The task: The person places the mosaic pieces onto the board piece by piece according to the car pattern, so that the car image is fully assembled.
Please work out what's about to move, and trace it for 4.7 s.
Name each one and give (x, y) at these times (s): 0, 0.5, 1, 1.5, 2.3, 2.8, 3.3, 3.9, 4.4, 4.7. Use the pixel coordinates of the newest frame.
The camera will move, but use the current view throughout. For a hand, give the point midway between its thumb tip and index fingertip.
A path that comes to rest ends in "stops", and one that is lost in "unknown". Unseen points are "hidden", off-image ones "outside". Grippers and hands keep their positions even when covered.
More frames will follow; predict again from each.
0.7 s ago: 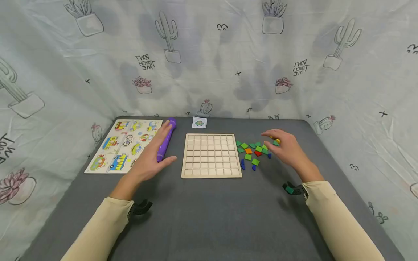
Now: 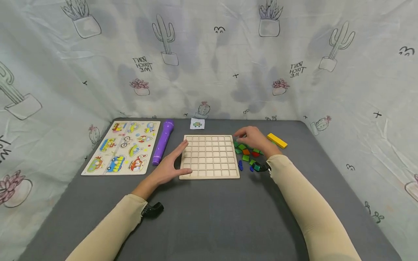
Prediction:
dark green quarter-circle tile: (236, 144) (236, 145) (236, 145) (236, 145) (231, 139) (222, 138) (210, 139) (204, 144) (202, 148) (202, 149)
left hand: (188, 157) (192, 164) stops
right hand: (234, 139) (234, 144) (233, 145) (235, 144) (229, 140) (220, 139) (207, 141) (201, 146) (198, 149) (198, 150)

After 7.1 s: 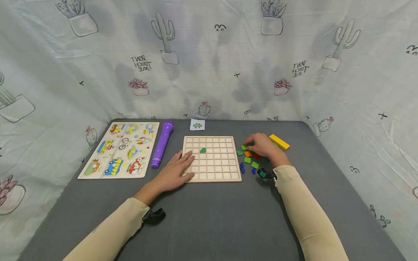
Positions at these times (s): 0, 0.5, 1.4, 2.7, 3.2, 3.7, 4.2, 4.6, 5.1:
light green square tile: (244, 147) (243, 146) (228, 139) (211, 147) (209, 149) stops
right hand: (244, 147) (241, 146) (226, 141) (207, 149) (207, 150) (207, 151) (220, 141) (240, 135) (254, 142)

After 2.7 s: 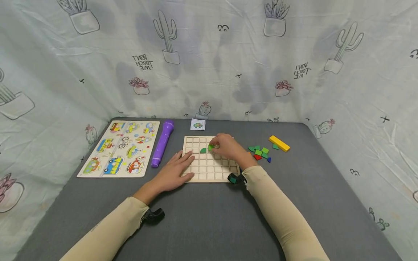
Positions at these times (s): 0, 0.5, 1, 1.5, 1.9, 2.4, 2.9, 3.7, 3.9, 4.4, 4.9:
dark green quarter-circle tile: (257, 148) (257, 148) (257, 148) (257, 148) (257, 148) (257, 148) (257, 148) (259, 146) (257, 146) (255, 145) (251, 140)
right hand: (208, 149) (207, 151) (207, 152) (220, 141) (241, 136) (255, 143) (256, 148) (257, 143) (257, 145) (253, 141) (250, 138)

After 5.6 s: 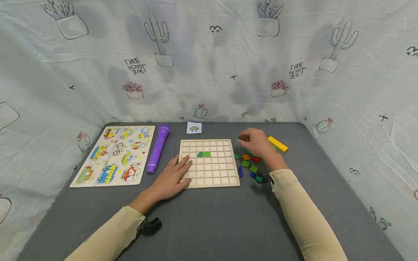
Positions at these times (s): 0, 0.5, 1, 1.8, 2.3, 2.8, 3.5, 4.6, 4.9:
dark green quarter-circle tile: (239, 140) (229, 141) (221, 143) (214, 152) stops
right hand: (237, 140) (226, 142) (217, 145) (210, 153) (211, 153) (212, 151) (234, 138) (242, 149) (242, 149)

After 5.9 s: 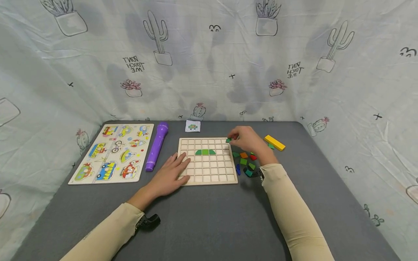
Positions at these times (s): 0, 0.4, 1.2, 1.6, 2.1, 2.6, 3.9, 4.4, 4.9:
dark green quarter-circle tile: (229, 141) (218, 143) (201, 147) (194, 151) (190, 158) stops
right hand: (227, 141) (216, 144) (198, 149) (191, 153) (187, 158) (186, 159) (227, 142) (243, 144) (251, 150)

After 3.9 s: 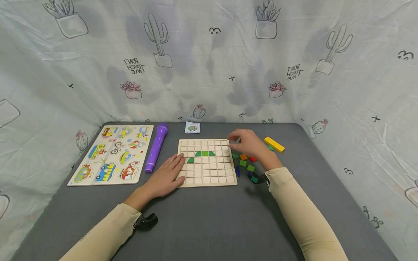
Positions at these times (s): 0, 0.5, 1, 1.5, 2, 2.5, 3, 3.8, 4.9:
light green square tile: (253, 154) (253, 154) (253, 154) (251, 153) (249, 151) (243, 147) (232, 145) (208, 149) (198, 157)
right hand: (226, 143) (243, 145) (250, 151) (248, 154) (248, 153) (242, 149) (230, 148) (205, 152) (194, 161)

